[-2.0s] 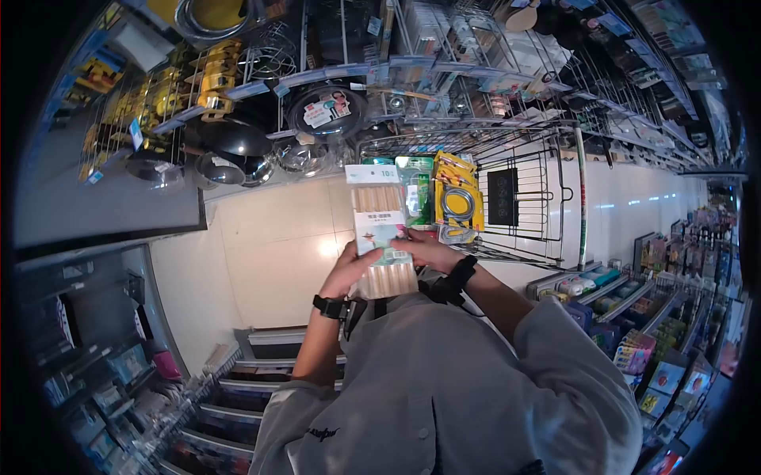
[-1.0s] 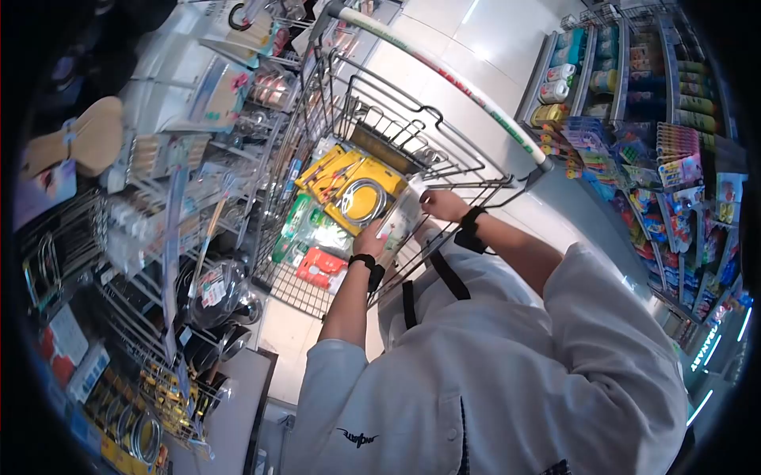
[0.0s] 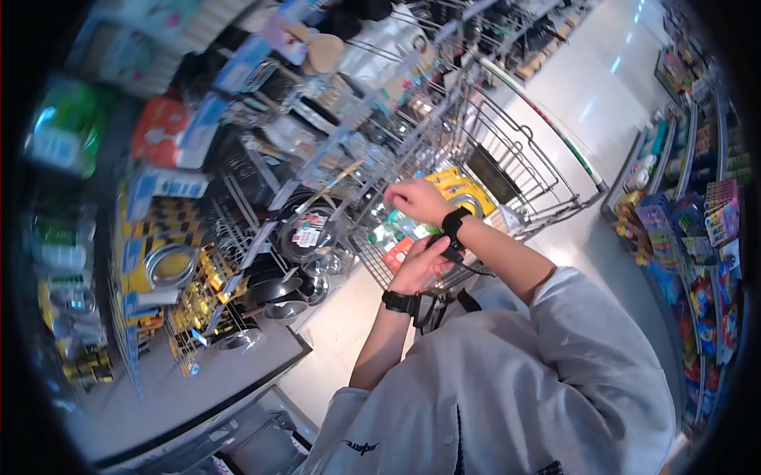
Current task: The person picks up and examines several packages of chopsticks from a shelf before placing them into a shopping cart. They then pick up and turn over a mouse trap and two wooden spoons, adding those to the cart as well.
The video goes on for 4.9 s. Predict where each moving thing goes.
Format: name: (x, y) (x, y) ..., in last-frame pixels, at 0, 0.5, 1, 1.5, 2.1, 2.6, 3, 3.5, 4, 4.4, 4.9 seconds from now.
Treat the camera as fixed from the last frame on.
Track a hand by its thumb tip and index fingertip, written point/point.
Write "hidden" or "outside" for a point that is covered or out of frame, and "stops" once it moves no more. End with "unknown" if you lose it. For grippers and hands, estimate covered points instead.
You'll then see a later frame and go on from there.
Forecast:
white card pack of bamboo chopsticks: hidden hidden hidden hidden hidden hidden hidden (270, 212) (284, 346) (269, 378) (261, 375)
bagged pack of bamboo chopsticks: hidden outside outside outside outside outside hidden (323, 199) (345, 302) (284, 331) (285, 333)
left hand: (446, 242)/(453, 239) (251, 264)/(259, 255) (221, 256)/(229, 245) (132, 69)/(126, 57) (160, 6)/(144, 25) outside unknown
right hand: (395, 199)/(390, 200) (326, 345)/(324, 342) (345, 298)/(331, 279) outside outside outside unknown

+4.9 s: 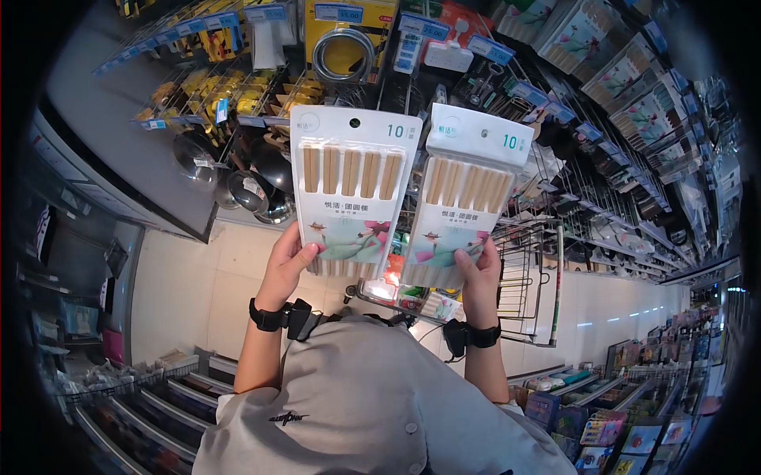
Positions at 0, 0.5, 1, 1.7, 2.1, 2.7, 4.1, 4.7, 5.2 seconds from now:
white card pack of bamboo chopsticks: (351, 198) (337, 198) (345, 209) (349, 233) (340, 234) (345, 239) (321, 218) (344, 223) (334, 236)
bagged pack of bamboo chopsticks: (464, 204) (469, 217) (475, 216) (427, 241) (434, 246) (427, 252) (460, 247) (439, 237) (442, 232)
left hand: (316, 244)/(319, 218) (311, 232)/(313, 208) (320, 251)/(313, 223) (330, 247)/(333, 232) (320, 241)/(322, 226) (318, 238)/(330, 224) (312, 246)/(330, 255) (332, 246)/(331, 227) (293, 249)/(308, 231)
right hand: (457, 251)/(463, 230) (475, 255)/(478, 237) (471, 263)/(476, 244) (445, 263)/(440, 248) (454, 256)/(441, 247) (443, 265)/(432, 253) (490, 259)/(422, 252) (456, 263)/(458, 253) (452, 267)/(459, 251)

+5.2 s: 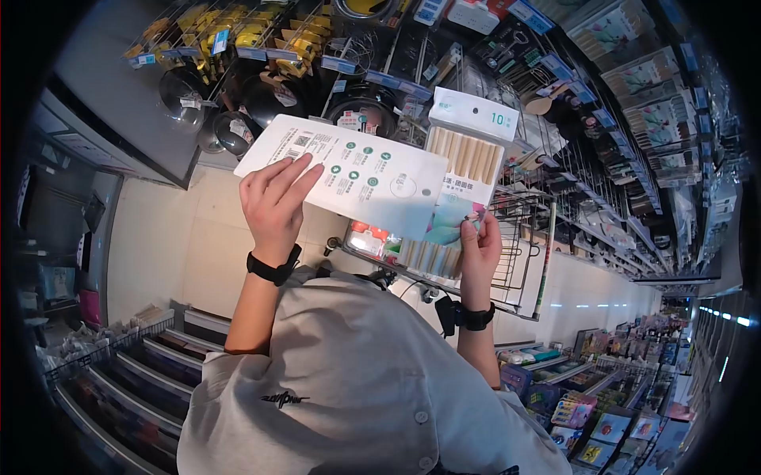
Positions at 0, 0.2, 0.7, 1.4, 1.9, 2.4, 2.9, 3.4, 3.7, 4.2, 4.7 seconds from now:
white card pack of bamboo chopsticks: (345, 175) (328, 178) (235, 120) (293, 157) (379, 148) (434, 155) (471, 174) (488, 204) (489, 209) (454, 208) hidden
bagged pack of bamboo chopsticks: (461, 184) (464, 180) (450, 183) (462, 185) (494, 213) (534, 230) (552, 221) (551, 210) (545, 207) (497, 223) (406, 215)
left hand: (295, 186)/(317, 166) (288, 188)/(307, 176) (242, 164)/(228, 149) (294, 178)/(307, 184) (372, 180)/(379, 202) (435, 207)/(429, 230) (474, 217)/(468, 244) (476, 230)/(505, 240) (479, 232)/(504, 238) (449, 217)/(445, 210) (404, 227)/(397, 222)
right hand: (467, 223)/(473, 208) (468, 221)/(472, 207) (471, 216)/(473, 200) (470, 205)/(427, 215) (498, 236)/(458, 244) (545, 249)/(513, 253) (566, 243)/(536, 253) (563, 231)/(541, 228) (563, 225)/(538, 217) (518, 234)/(503, 225) (411, 231)/(426, 224)

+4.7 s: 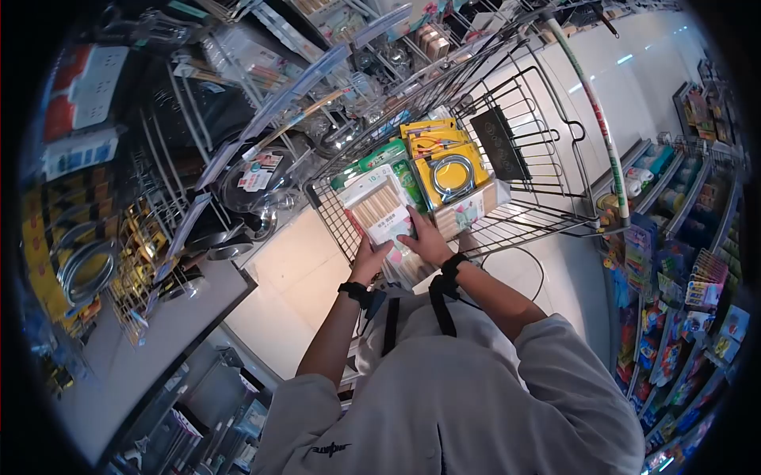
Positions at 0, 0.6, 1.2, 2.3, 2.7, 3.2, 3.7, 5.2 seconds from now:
bagged pack of bamboo chopsticks: (383, 217) (402, 189) (413, 195) stops
left hand: (389, 240)/(382, 230) (402, 212)/(396, 212) (398, 224)/(392, 229) (303, 282)/(316, 250) unknown
right hand: (400, 237)/(412, 204) (417, 217)/(416, 213) (579, 145)/(571, 137) unknown

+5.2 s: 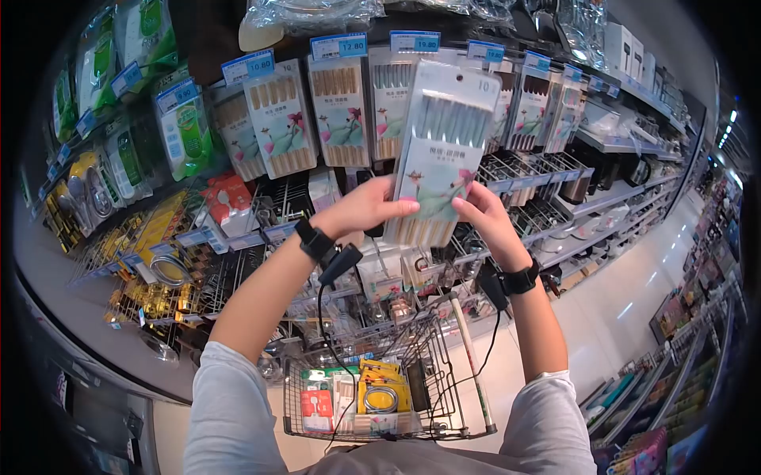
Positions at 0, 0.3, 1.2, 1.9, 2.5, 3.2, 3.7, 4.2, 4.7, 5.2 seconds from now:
pack of blue-tipped chopsticks: (442, 154) (419, 302) (322, 373) (399, 358) (452, 353) (463, 381) (415, 383) (422, 386) (472, 373) (465, 375)
left hand: (420, 209)/(424, 192) (366, 338)/(372, 317) (258, 420)/(265, 408) (370, 447)/(364, 435) (457, 433)/(458, 413) (493, 444)/(491, 428) (463, 464)/(451, 445) (464, 467)/(454, 451) (506, 469)/(505, 457) (471, 467)/(465, 451)
right hand: (456, 201)/(450, 186) (433, 326)/(431, 311) (266, 400)/(272, 381) (362, 437)/(393, 387) (514, 413)/(499, 399) (521, 434)/(518, 414) (487, 458)/(486, 428) (487, 460)/(488, 432) (510, 468)/(504, 438) (507, 464)/(502, 442)

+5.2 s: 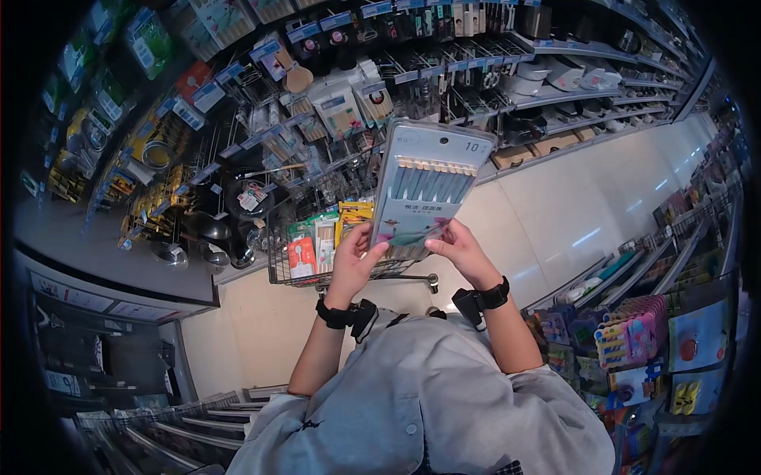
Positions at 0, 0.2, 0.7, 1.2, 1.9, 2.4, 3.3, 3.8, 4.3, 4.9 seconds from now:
pack of blue-tipped chopsticks: (426, 194) (402, 199) (321, 239) (295, 246) (328, 247) (383, 253) stops
wire shopping cart: (351, 226) (351, 226) (351, 226) (351, 226) (351, 226) (351, 226) (372, 211) (422, 190) (461, 172) (473, 126)
left hand: (386, 244)/(380, 224) (371, 251)/(366, 235) (302, 256)/(309, 254) (285, 256)/(290, 258) (323, 268)/(323, 271) (270, 256)/(269, 254) (301, 274)/(303, 278) (352, 254)/(349, 259) (339, 144)/(342, 145) outside
right hand: (427, 244)/(423, 217) (406, 244)/(405, 220) (334, 251)/(335, 252) (302, 256)/(311, 257) (335, 269)/(340, 270) (368, 212)/(367, 208) (482, 227)/(471, 218) (526, 194)/(518, 181) (552, 181)/(547, 178) (552, 53)/(546, 49)

